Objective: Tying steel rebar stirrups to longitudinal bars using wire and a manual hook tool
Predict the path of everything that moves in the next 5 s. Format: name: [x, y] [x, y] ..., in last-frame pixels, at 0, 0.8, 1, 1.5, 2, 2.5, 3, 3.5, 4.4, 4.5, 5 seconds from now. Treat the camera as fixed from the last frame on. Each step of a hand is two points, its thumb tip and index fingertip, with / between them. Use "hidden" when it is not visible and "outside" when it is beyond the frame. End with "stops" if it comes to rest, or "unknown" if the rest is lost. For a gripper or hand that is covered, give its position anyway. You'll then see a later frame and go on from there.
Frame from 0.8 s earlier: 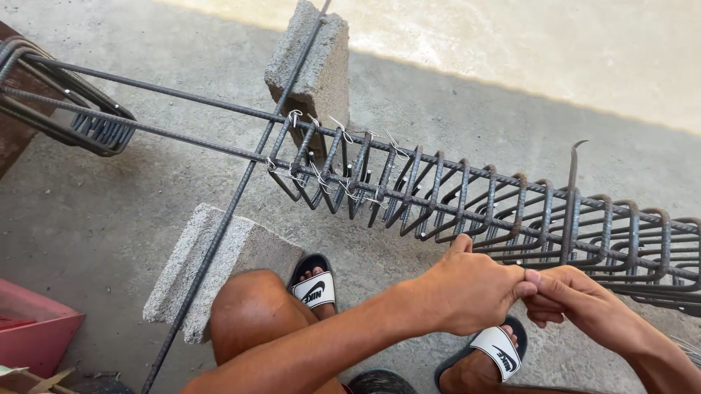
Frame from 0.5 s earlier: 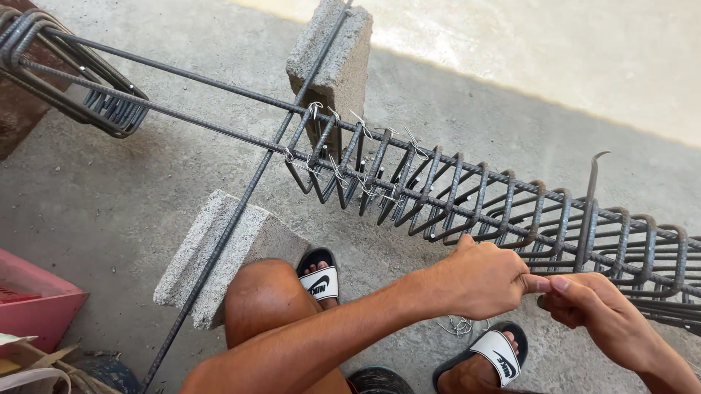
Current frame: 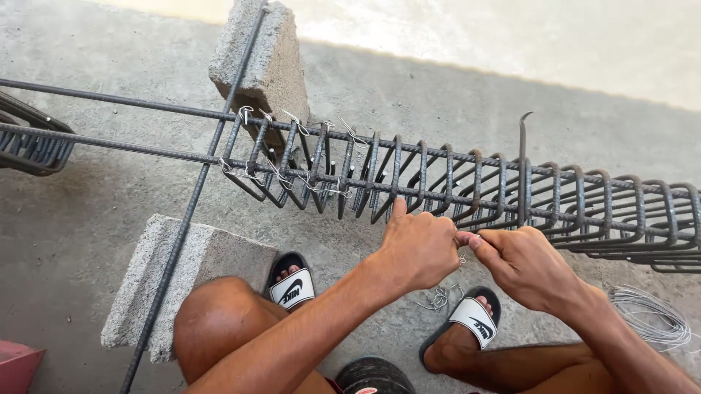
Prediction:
short piece of silver tie wire: hidden [456, 248] [457, 250] [456, 237] [458, 240] [461, 243] [461, 262] [465, 234] [486, 239] [486, 243] [490, 229]
left hand: [453, 239]/[436, 253] [443, 240]/[439, 260] [442, 248]/[440, 265] [432, 249]/[438, 260] [441, 245]/[431, 260] [444, 232]/[446, 239] [425, 241]/[445, 255] [446, 225]/[450, 231] [484, 225]/[472, 236] [487, 230]/[471, 239] [492, 216]/[477, 233]
right hand: [472, 237]/[502, 271] [458, 249]/[480, 281] [455, 255]/[491, 283] [456, 252]/[471, 279] [444, 253]/[453, 255] [448, 264]/[479, 276] [456, 276]/[488, 289] [466, 243]/[470, 248] [487, 239]/[464, 253] [486, 241]/[461, 254] [481, 227]/[463, 252]

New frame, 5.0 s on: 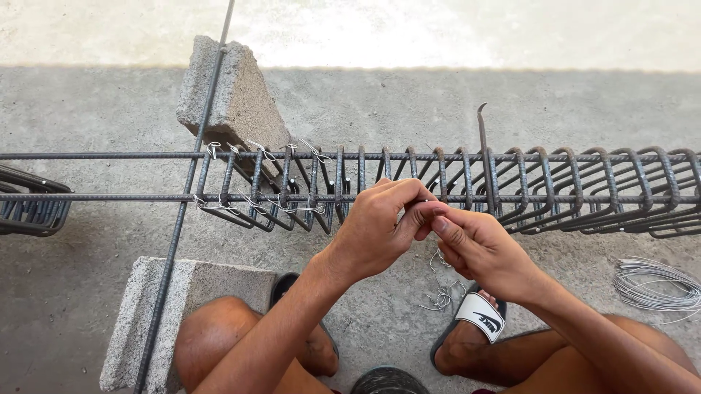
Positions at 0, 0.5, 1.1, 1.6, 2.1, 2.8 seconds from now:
short piece of silver tie wire: [445, 214] [447, 201] [450, 181] [443, 180] [438, 211] hidden
left hand: [439, 202]/[430, 220] [451, 177]/[444, 204] [442, 159]/[454, 184] [423, 148]/[438, 169] [417, 200]/[415, 202] [420, 206]/[425, 209]
right hand: [441, 214]/[430, 241] [443, 206]/[434, 217] [455, 192]/[452, 201] [463, 189]/[457, 207] [448, 211]/[456, 222] [453, 220]/[475, 239]

